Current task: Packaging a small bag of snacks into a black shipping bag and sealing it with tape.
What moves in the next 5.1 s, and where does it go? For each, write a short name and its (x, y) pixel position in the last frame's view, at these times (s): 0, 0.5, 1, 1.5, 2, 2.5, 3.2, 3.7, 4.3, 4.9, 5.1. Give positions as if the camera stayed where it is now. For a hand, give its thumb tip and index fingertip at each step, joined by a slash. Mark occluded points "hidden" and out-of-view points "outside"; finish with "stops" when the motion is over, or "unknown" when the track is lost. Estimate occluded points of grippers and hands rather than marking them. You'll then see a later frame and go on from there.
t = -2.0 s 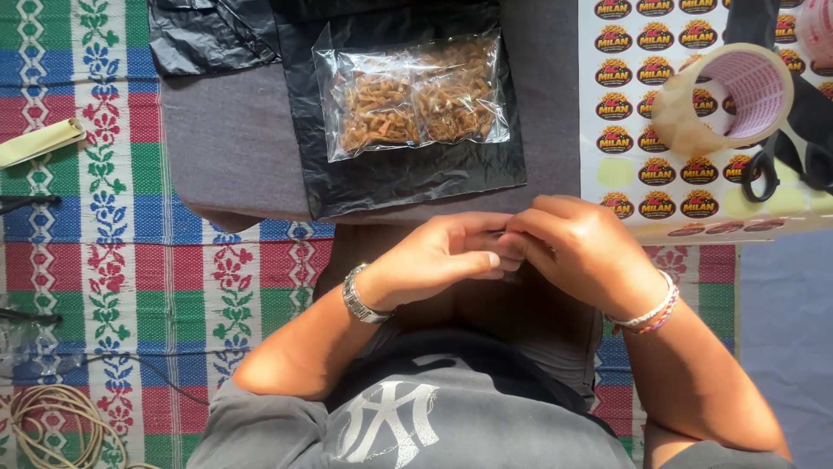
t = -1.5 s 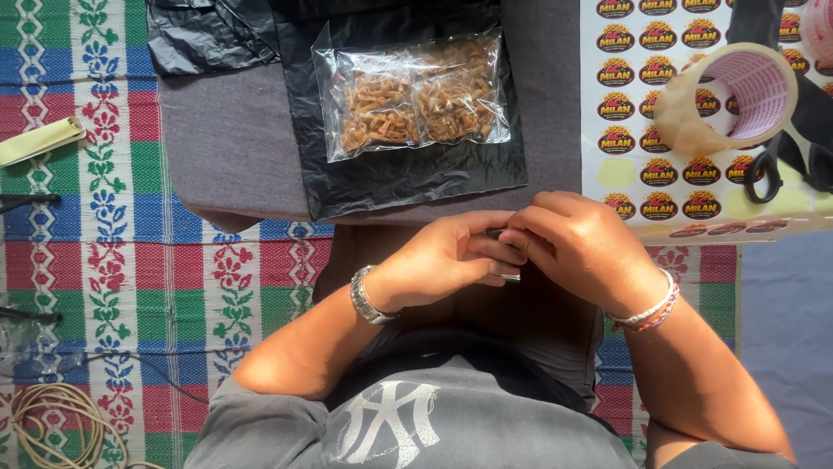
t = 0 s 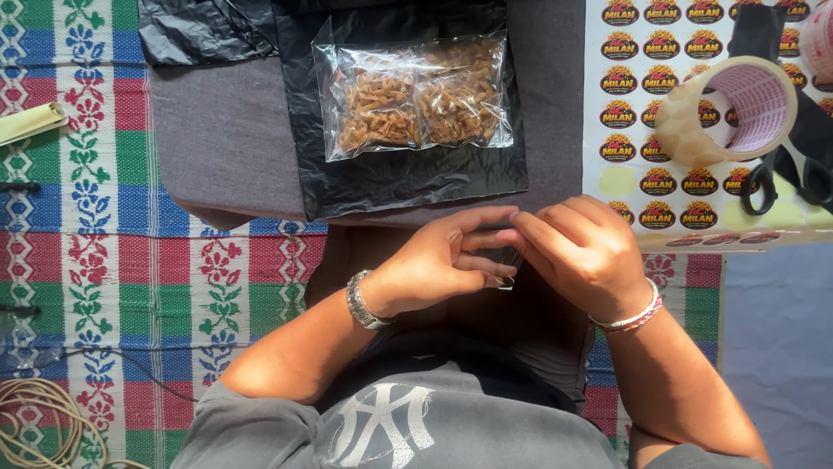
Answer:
black-handled scissors: (781, 169) (781, 169) (781, 169) (781, 169) (781, 169) (781, 169) (781, 169) (782, 173) (801, 192) (606, 307) (588, 296)
strip of clear tape: (508, 254) (508, 251) (510, 241) (509, 234) (511, 231) (506, 235) (508, 256) (507, 235) (506, 236) (528, 265) (528, 270)
left hand: (490, 281)/(513, 210) (495, 286)/(516, 194) (491, 280)/(513, 192) (487, 281)/(511, 190) (486, 275)/(506, 185) (489, 258)/(503, 191) (488, 278)/(519, 224) (493, 265)/(514, 201) (493, 262)/(513, 201) (499, 279)/(537, 231) (498, 283)/(541, 236)
right hand: (514, 227)/(520, 221) (510, 222)/(520, 215) (498, 238)/(515, 202) (497, 234)/(516, 198) (494, 240)/(512, 197) (496, 235)/(503, 192) (522, 226)/(577, 176) (761, 189)/(817, 162) (798, 223)/(802, 196) (635, 375)/(602, 309) (613, 361)/(585, 301)

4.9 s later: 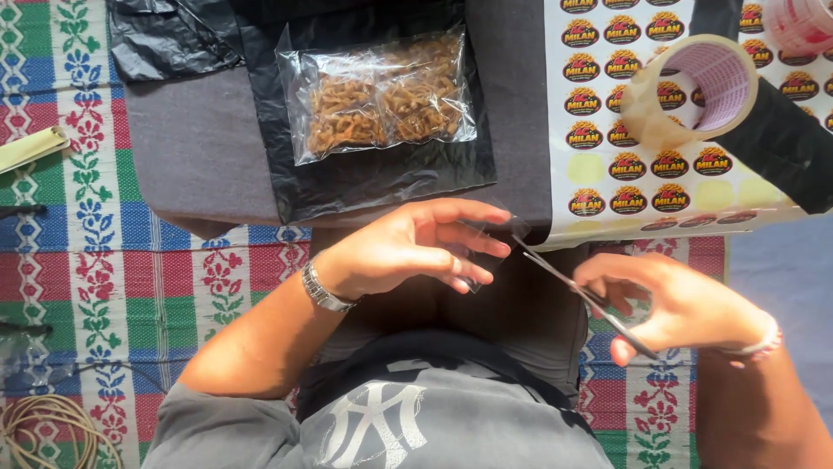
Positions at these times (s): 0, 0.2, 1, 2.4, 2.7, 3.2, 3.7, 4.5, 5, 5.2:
black-handled scissors: (579, 292) (559, 282) (551, 272) (553, 266) (570, 264) (543, 278) (537, 274) (536, 274) (549, 277) (624, 260)
strip of clear tape: (492, 253) (492, 258) (495, 257) (486, 255) (482, 168) (496, 184) (502, 186) (503, 184) (499, 178) (471, 162)
small piece of clear tape: hidden hidden hidden hidden (473, 222) (488, 239) (495, 246) (495, 246) (489, 233) (468, 207)
left hand: (462, 268)/(501, 219) (461, 272)/(505, 224) (464, 272)/(506, 227) (457, 276)/(504, 208) (446, 253)/(471, 163) (459, 265)/(488, 181) (459, 264)/(498, 183) (455, 254)/(500, 182) (449, 262)/(495, 180) (434, 257)/(465, 157)
right hand: (608, 359)/(578, 295) (585, 346)/(560, 288) (581, 323)/(559, 282) (578, 311)/(564, 274) (595, 316)/(578, 273) (570, 327)/(554, 285) (570, 321)/(549, 284) (575, 315)/(554, 282) (585, 325)/(566, 281) (628, 288)/(618, 236)

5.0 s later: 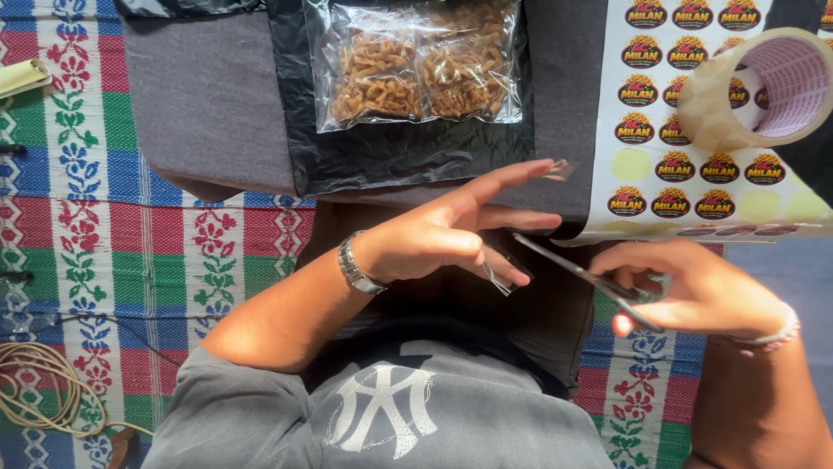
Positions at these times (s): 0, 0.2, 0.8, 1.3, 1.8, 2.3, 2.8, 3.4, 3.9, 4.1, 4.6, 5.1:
clear bag of snacks: (416, 64) (416, 64) (416, 64) (416, 64) (416, 64) (416, 64) (424, 63) (430, 67) (439, 70) stops
black-handled scissors: (592, 280) (679, 271) (663, 131) outside stops
strip of clear tape: (556, 169) (530, 148) (413, 110) (310, 91) (339, 124) (394, 17) outside (365, 28) stops
small piece of clear tape: (538, 228) (520, 198) (447, 163) (359, 135) hidden hidden hidden hidden hidden hidden hidden hidden
left hand: (492, 257)/(548, 169) (479, 250)/(520, 141) (378, 241)/(409, 110) (277, 224)/(323, 91) (319, 237)/(280, 115) (267, 83)/(132, 2) (361, 110)/outside (365, 119)/outside stops
right hand: (613, 328)/(593, 279) (662, 294)/(658, 239) (676, 178)/(698, 151) (457, 146)/(458, 121) (359, 140)/(364, 142) (401, 10)/(413, 10) outside (368, 42)/(396, 55) (371, 40)/(391, 50) (371, 41)/(395, 49) (371, 36)/(394, 51) (374, 37)/(397, 45)

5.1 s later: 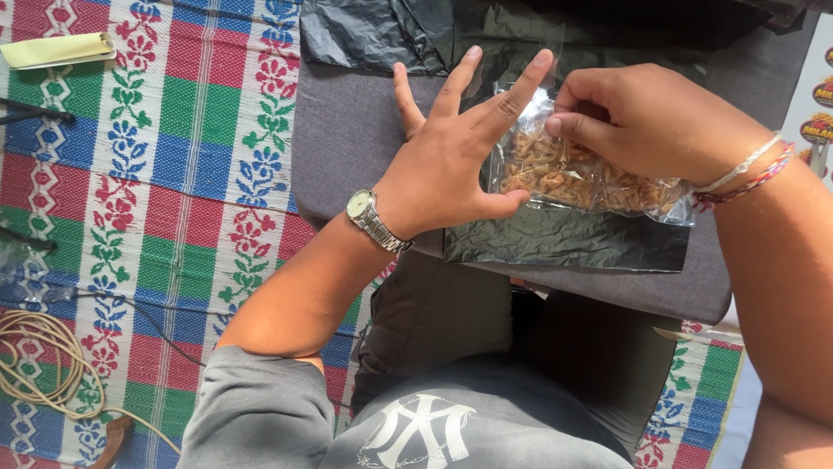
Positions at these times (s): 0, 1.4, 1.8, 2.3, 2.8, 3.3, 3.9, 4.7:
clear bag of snacks: (592, 160) (596, 157) (597, 157) (599, 158) (600, 154) (592, 156) (591, 153) (643, 208)
black plastic shipping bag: (575, 145) (575, 145) (575, 145) (575, 145) (575, 145) (571, 143) (566, 142) (636, 162)
left hand: (527, 199)/(538, 67) (528, 203)/(541, 73) (531, 201)/(541, 71) (530, 202)/(546, 77) (515, 151)/(517, 51) (453, 86)/(416, 7) (448, 85)/(411, 1) (482, 119)/(453, 16)
right hand: (553, 126)/(572, 135) (530, 132)/(571, 122) (561, 94)/(568, 98) (578, 199)/(602, 146) (586, 223)/(619, 201) (575, 233)/(604, 192) (469, 144)/(464, 54) (520, 166)/(540, 76)

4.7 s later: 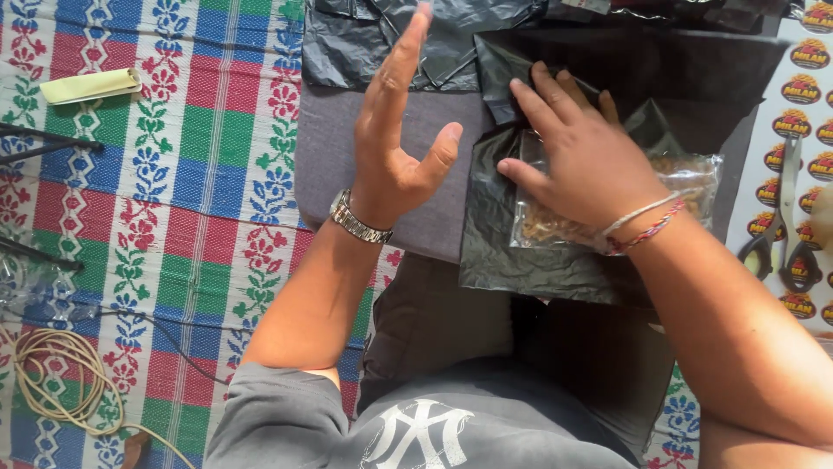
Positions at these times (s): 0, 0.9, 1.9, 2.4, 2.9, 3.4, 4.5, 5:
clear bag of snacks: (616, 199) (615, 180) (613, 160) (614, 169) (615, 185) (615, 186) (615, 179) (615, 179)
black plastic shipping bag: (612, 159) (595, 161) (597, 158) (598, 161) (604, 178) (604, 183) (618, 138) (608, 135)
left hand: (456, 122)/(420, 32) (492, 166)/(501, 65) (544, 195)/(583, 121) (560, 203)/(629, 123) (560, 223)/(630, 144) (565, 219)/(629, 149) (482, 225)/(492, 178) (495, 148)/(502, 88)
right hand: (500, 166)/(515, 84) (601, 231)/(626, 165) (553, 292)/(565, 250) (585, 282)/(572, 254) (600, 295)/(575, 274) (598, 301)/(571, 278) (703, 242)/(704, 244) (677, 161)/(685, 159)

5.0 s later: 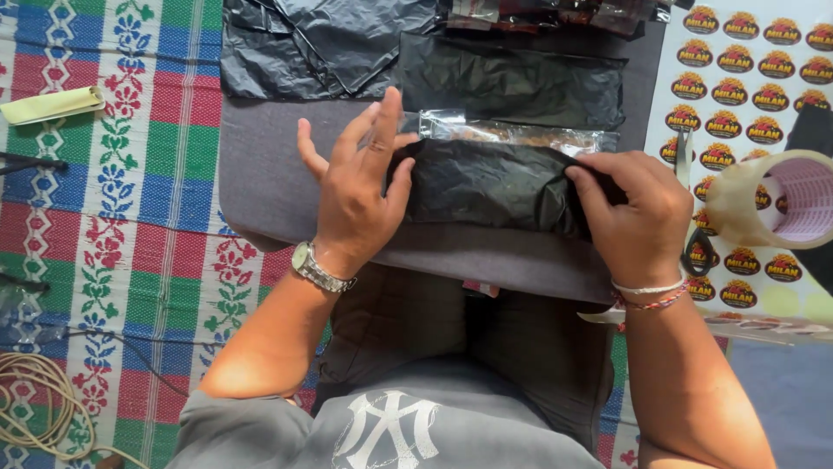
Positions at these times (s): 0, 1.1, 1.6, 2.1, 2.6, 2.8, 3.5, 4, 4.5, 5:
clear bag of snacks: (515, 137) (516, 135) (518, 136) (512, 132) (508, 132) (506, 132) (493, 131) (493, 132) (523, 191) (520, 195)
black plastic shipping bag: (510, 141) (508, 134) (507, 137) (506, 137) (504, 137) (504, 136) (505, 137) (505, 138) (526, 195) (522, 202)
small piece of clear tape: hidden (579, 186) (592, 170) (532, 138) (526, 139) (520, 138) (515, 140) (512, 135) hidden hidden
left hand: (406, 156)/(391, 100) (525, 218)/(564, 206) (518, 227)/(550, 183) (518, 235)/(535, 183) (520, 241)/(535, 183) (519, 241)/(534, 183) (519, 243)/(535, 181) (518, 243)/(536, 183) (500, 242)/(477, 193) (494, 247)/(516, 199)
right hand: (575, 163)/(580, 161) (590, 179)/(572, 180) (616, 155)/(620, 162) (539, 127)/(555, 151) (532, 130)/(550, 155) (524, 135)/(552, 159) (513, 139)/(557, 135) (509, 120)/(530, 124) (528, 210)/(522, 235) (530, 248)/(545, 209)

